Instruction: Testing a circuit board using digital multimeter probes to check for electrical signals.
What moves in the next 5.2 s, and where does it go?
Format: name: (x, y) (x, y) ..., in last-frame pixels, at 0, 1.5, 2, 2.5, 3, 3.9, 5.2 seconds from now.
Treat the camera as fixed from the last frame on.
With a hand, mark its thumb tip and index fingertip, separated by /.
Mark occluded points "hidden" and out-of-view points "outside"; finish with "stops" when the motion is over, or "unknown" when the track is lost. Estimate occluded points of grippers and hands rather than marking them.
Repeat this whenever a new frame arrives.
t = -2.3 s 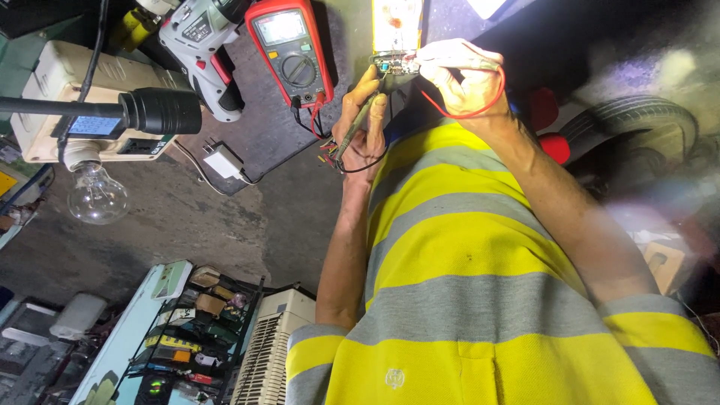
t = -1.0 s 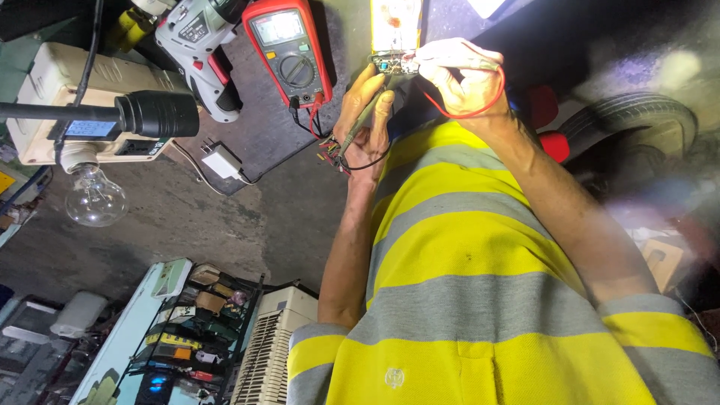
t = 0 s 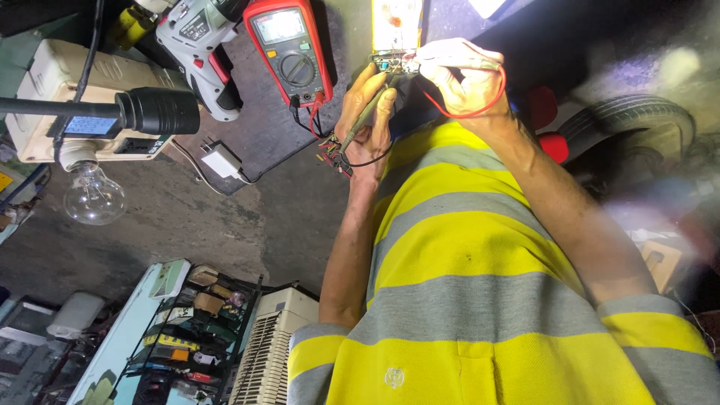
test probe with red lead: (453, 63) (454, 44) stops
left hand: (387, 95)/(383, 77) (374, 95)/(369, 75) stops

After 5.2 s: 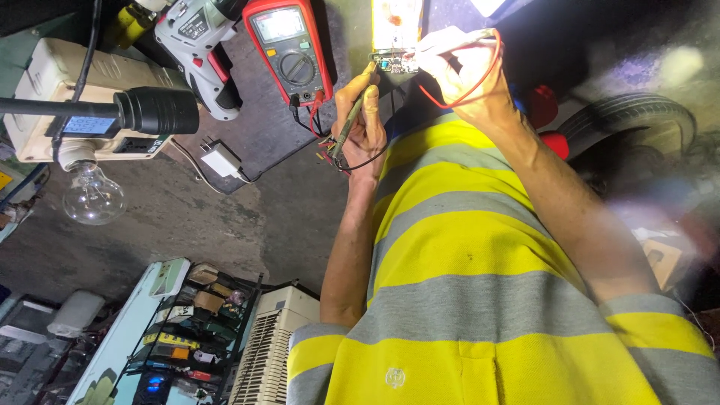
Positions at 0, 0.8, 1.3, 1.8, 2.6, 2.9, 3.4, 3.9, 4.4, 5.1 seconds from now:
test probe with black lead: (352, 116) (352, 116) (352, 119) (351, 117) (350, 116) (350, 117) (350, 117) (351, 117) (351, 117) (352, 82)
test probe with red lead: (453, 43) (454, 43) (456, 43) (456, 42) (453, 41) (452, 42) (453, 43) (453, 44) (453, 44) (501, 31)
left hand: (370, 93)/(367, 75) (371, 94)/(366, 77) (370, 93)/(366, 77) (368, 92)/(365, 73) (366, 93)/(363, 72) (365, 94)/(364, 73) (365, 93)/(363, 75) (367, 94)/(363, 76) (367, 94)/(363, 76) (355, 65)/(367, 61)
right hand: (422, 58)/(423, 52) (423, 58)/(425, 50) (421, 52)/(419, 53) (415, 48)/(415, 56) (417, 53)/(419, 55) (420, 54)/(416, 55) (419, 56)/(419, 51) (419, 57)/(417, 53) (420, 57)/(418, 52) (455, 36)/(439, 45)

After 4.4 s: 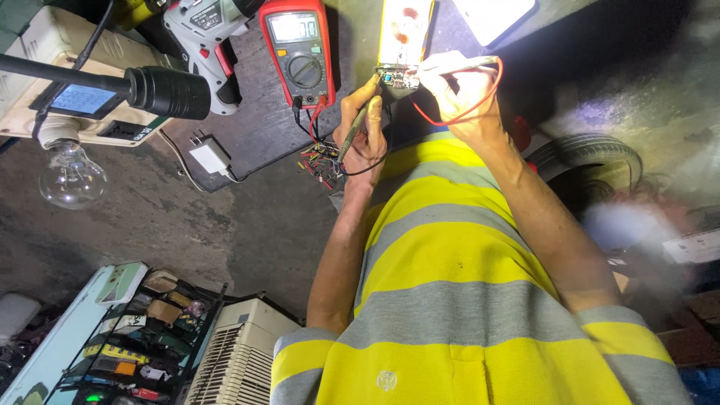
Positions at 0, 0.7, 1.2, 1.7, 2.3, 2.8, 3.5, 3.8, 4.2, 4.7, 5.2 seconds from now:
test probe with black lead: (356, 124) (364, 89) (415, 9) (404, 12) (443, 50) (442, 50) (340, 157) (341, 147) (348, 131) stops
test probe with red lead: (456, 66) (500, 60) (537, 83) (530, 86) (530, 82) (529, 86) (458, 98) (447, 97) (443, 98) (445, 94) (445, 93)
flat battery with attached circuit board: (404, 40) (404, 40) (408, 34) (408, 53) (394, 34) (391, 32) (390, 40) stops
left hand: (374, 103)/(371, 86) (370, 73)/(379, 71) (427, 33)/(374, 29) (405, 36)/(396, 41) (407, 27)/(394, 31) (423, 33)/(399, 16) (355, 130)/(359, 118) (357, 121)/(347, 99) (358, 107)/(344, 87) (359, 105)/(350, 82) (360, 101)/(353, 81)
right hand: (425, 74)/(423, 71) (459, 59)/(443, 66) (506, 74)/(499, 64) (494, 78)/(488, 66) (499, 72)/(491, 63) (499, 74)/(493, 65) (422, 91)/(422, 77) (414, 90)/(411, 78) (410, 86)/(406, 78) stops

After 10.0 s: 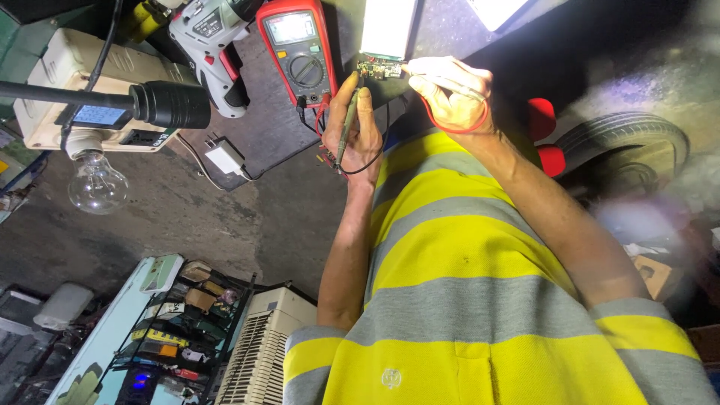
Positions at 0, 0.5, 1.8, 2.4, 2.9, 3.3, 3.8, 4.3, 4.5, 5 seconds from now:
test probe with black lead: (348, 120) (347, 122) (348, 120) (347, 119) (348, 118) (348, 118) (347, 117) (291, 134) (325, 104) (326, 108)
left hand: (361, 96)/(353, 79) (360, 96)/(352, 80) (363, 96)/(354, 79) (363, 95)/(355, 79) (363, 95)/(354, 79) (362, 95)/(354, 78) (361, 94)/(353, 77) (287, 95)/(294, 82) (309, 77)/(302, 67) (292, 100)/(307, 68)
right hand: (413, 73)/(407, 70) (412, 74)/(408, 67) (412, 75)/(408, 70) (412, 73)/(408, 70) (412, 73)/(407, 68) (413, 74)/(408, 70) (412, 72)/(407, 69) (420, 77)/(417, 66) stops

